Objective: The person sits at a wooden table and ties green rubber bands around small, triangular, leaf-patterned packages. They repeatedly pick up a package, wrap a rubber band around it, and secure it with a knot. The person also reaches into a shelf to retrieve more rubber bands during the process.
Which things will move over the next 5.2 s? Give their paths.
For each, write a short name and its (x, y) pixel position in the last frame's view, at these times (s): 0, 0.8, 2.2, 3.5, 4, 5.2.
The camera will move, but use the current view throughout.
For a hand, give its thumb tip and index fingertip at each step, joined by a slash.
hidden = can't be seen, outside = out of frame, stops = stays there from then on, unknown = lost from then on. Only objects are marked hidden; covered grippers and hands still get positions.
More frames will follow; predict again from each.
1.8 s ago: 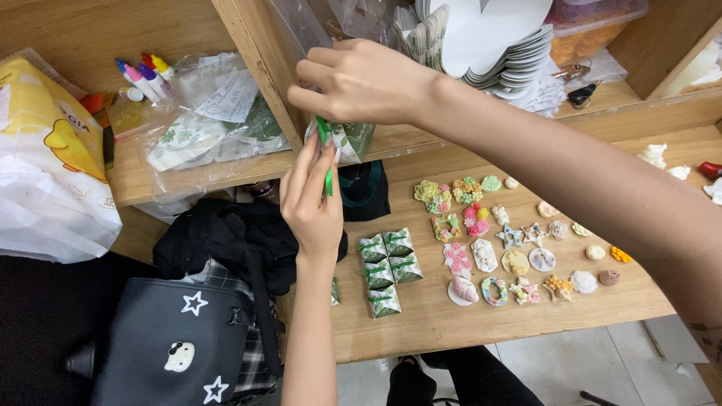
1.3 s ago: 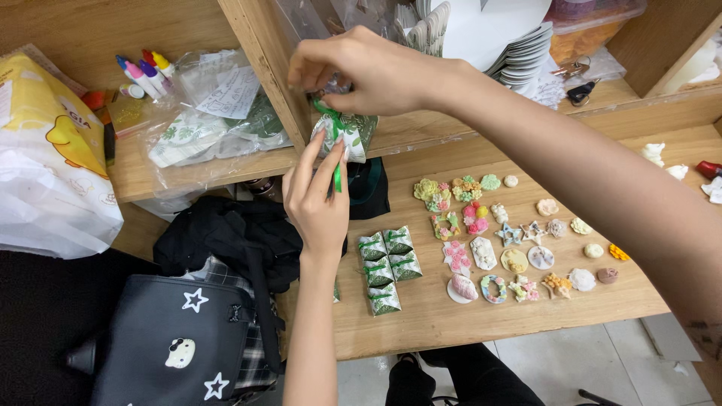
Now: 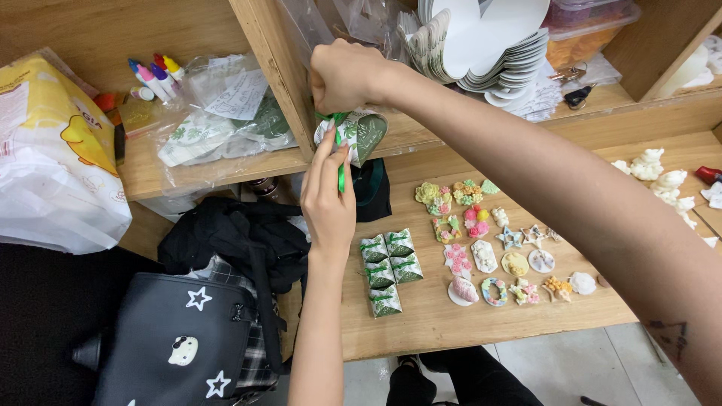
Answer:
leaf-patterned gift box: (352, 135) (355, 132) (369, 130) (375, 125) (374, 119) (378, 130)
green ribbon: (336, 124) (343, 117) (378, 118) (378, 118) (379, 107) (394, 122)
left hand: (348, 157)/(345, 152) (351, 158)/(348, 148) (462, 333)/(445, 303) (356, 147)/(342, 127) (359, 121)/(345, 123) (365, 116)/(362, 113)
right hand: (330, 105)/(327, 102) (337, 107)/(336, 97) (428, 181)/(437, 161) (400, 125)/(412, 85) (390, 144)/(404, 116) (406, 128)/(415, 122)

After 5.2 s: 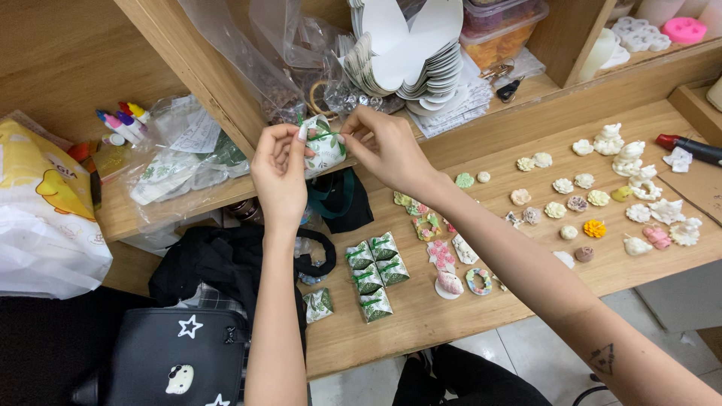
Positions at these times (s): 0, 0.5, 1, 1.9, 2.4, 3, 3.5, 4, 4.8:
leaf-patterned gift box: (318, 144) (318, 150) (315, 149) (309, 144) (309, 146) (316, 155) (318, 147) (320, 162) (321, 165)
green ribbon: (319, 135) (302, 128) (302, 123) (304, 136) (304, 138) (289, 136) (298, 137) (304, 150) (300, 160)
left hand: (304, 134)/(302, 132) (303, 139)/(294, 134) (306, 145)/(304, 131) (314, 156)/(315, 144) (316, 155)/(317, 143) (303, 151)/(299, 145) (309, 155)/(297, 134) (305, 163)/(287, 147) (297, 163)/(274, 155)
right hand: (342, 139)/(350, 133) (340, 112)/(345, 98) (315, 117)/(317, 96) (326, 137)/(325, 130) (323, 136)/(322, 130) (321, 138)/(323, 129) (333, 147)/(322, 128) (316, 166)/(297, 144) (314, 150)/(301, 143)

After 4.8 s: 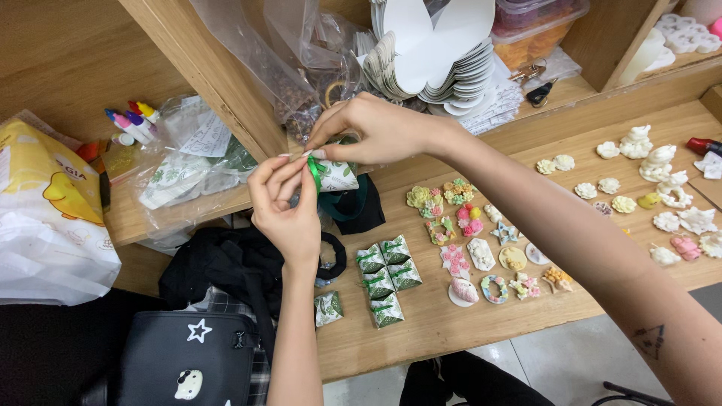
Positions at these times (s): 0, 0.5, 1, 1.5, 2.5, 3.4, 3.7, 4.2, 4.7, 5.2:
leaf-patterned gift box: (334, 169) (335, 170) (334, 168) (330, 156) (398, 271) (419, 292) (415, 288) (414, 309) stops
leaf-patterned gift box: (327, 308) (327, 308) (327, 308) (327, 308) (327, 308) (327, 308) (327, 308) (329, 301) (322, 313) (338, 175)
green ribbon: (314, 168) (319, 165) (318, 162) (321, 151) (385, 243) (416, 289) (413, 288) (412, 306) stops
left hand: (309, 167)/(285, 159) (311, 168)/(308, 156) (314, 172)/(308, 160) (324, 181)/(322, 175) (392, 293)/(345, 240) (426, 376)/(412, 359) (422, 370)/(408, 355) (355, 309)/(320, 311) (340, 323)/(309, 316) (337, 203)/(306, 159)
right hand: (327, 154)/(313, 146) (323, 151)/(317, 148) (322, 145)/(319, 139) (329, 128)/(330, 122) (429, 295)/(407, 226) (436, 309)/(423, 276) (430, 305)/(429, 271) (430, 337)/(436, 289) (449, 349)/(451, 300) (449, 354)/(449, 316)

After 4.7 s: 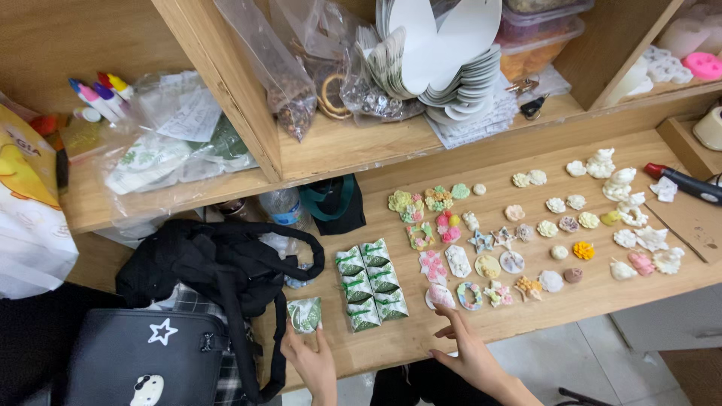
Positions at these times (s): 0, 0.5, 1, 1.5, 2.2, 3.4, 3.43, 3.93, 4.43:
leaf-patterned gift box: (305, 315) (347, 168) (329, 154) stops
left hand: (320, 326)/(287, 318) (339, 198)/(310, 148) (359, 191)/(323, 159) (320, 344)/(303, 295) unknown
right hand: (432, 354)/(437, 305) (433, 360)/(435, 321) (446, 349)/(441, 320) (421, 356)/(418, 325) (413, 217)/(379, 162) outside outside outside outside

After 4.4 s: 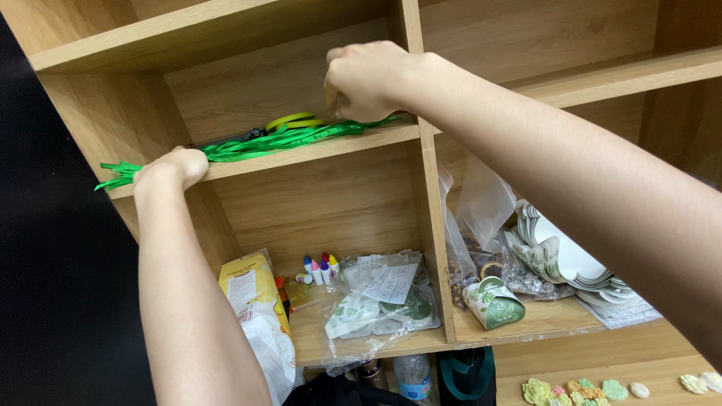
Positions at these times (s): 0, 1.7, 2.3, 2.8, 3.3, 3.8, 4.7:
leaf-patterned gift box: (493, 302) (493, 302) (495, 279) (485, 276) (533, 361) (547, 388) outside
green ribbon: hidden (681, 180) outside outside (637, 395) outside outside
right hand: (347, 115)/(341, 116) outside/(718, 27) outside/(706, 339) outside (609, 392)/(600, 378) (614, 400)/(610, 364) outside/(599, 386)

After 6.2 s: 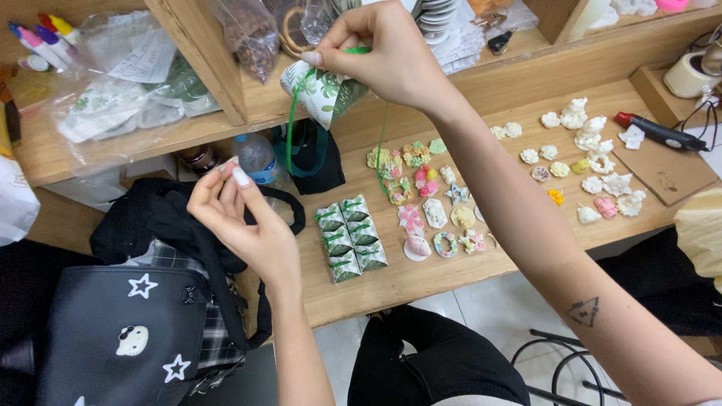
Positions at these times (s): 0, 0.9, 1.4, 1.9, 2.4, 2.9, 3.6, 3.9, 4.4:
leaf-patterned gift box: (323, 90) (306, 83) (385, 172) (428, 223) (438, 226) (431, 223) (375, 183) (378, 177) (371, 174)
green ribbon: (305, 79) (326, 59) (412, 127) (427, 190) (439, 184) (424, 189) (409, 166) (419, 162) (413, 163)
left hand: (255, 172)/(227, 164) (324, 101)/(295, 69) (379, 182)/(378, 140) (425, 241)/(427, 202) (431, 249)/(435, 211) (431, 242)/(421, 213) (363, 186)/(353, 170) (389, 195)/(377, 165) (392, 194)/(388, 158)
right hand: (313, 60)/(327, 61) (326, 52)/(327, 41) (401, 135)/(400, 129) (405, 151)/(395, 159) (420, 125)/(419, 149) (392, 150)/(401, 168) (450, 188)/(436, 133) (437, 183)/(427, 132) (433, 175)/(419, 145)

